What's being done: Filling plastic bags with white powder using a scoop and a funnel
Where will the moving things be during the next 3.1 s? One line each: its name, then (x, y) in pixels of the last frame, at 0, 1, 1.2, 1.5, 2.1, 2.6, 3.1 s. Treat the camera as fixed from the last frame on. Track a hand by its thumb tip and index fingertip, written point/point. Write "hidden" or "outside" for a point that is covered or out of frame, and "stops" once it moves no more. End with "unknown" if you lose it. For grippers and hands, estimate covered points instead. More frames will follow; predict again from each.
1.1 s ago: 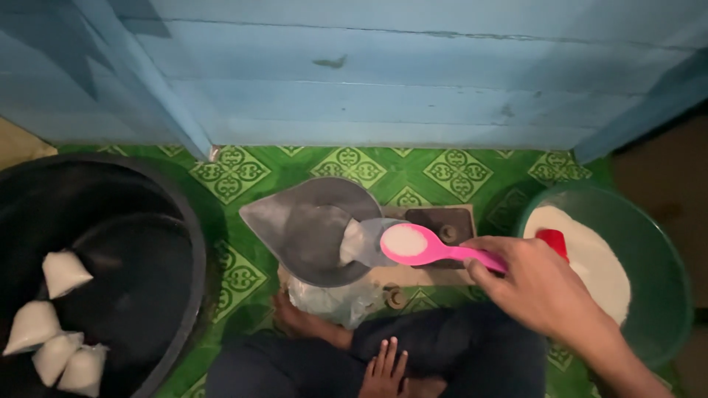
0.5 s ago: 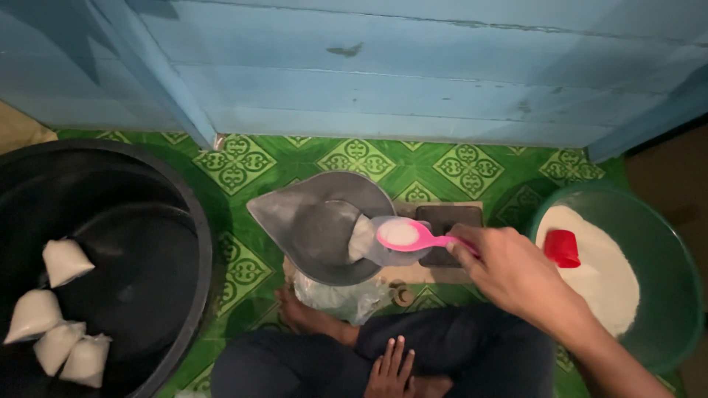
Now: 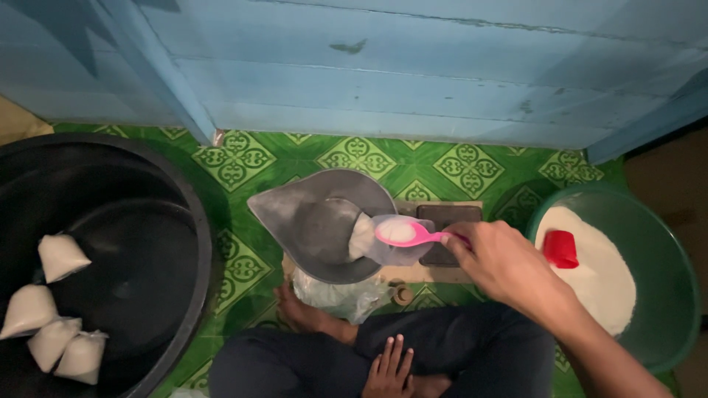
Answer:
pink plastic spoon: (419, 234) (411, 235) (409, 236) (405, 240) (407, 240) (456, 253) (590, 272)
right hand: (444, 236)/(446, 242) (436, 239)/(444, 250) (434, 243)/(439, 247) (426, 255)/(416, 234) (428, 257)/(439, 247) (497, 273)/(479, 260) (638, 306)/(615, 284)

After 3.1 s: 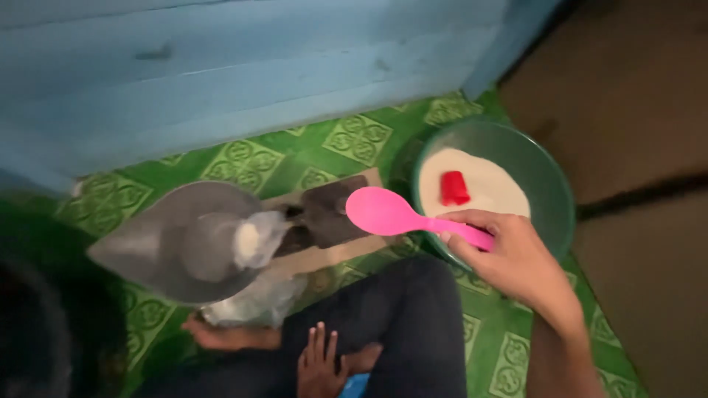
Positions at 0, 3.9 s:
pink plastic spoon: (413, 219) (490, 224)
right hand: (451, 238)/(438, 221) (506, 244)/(501, 237)

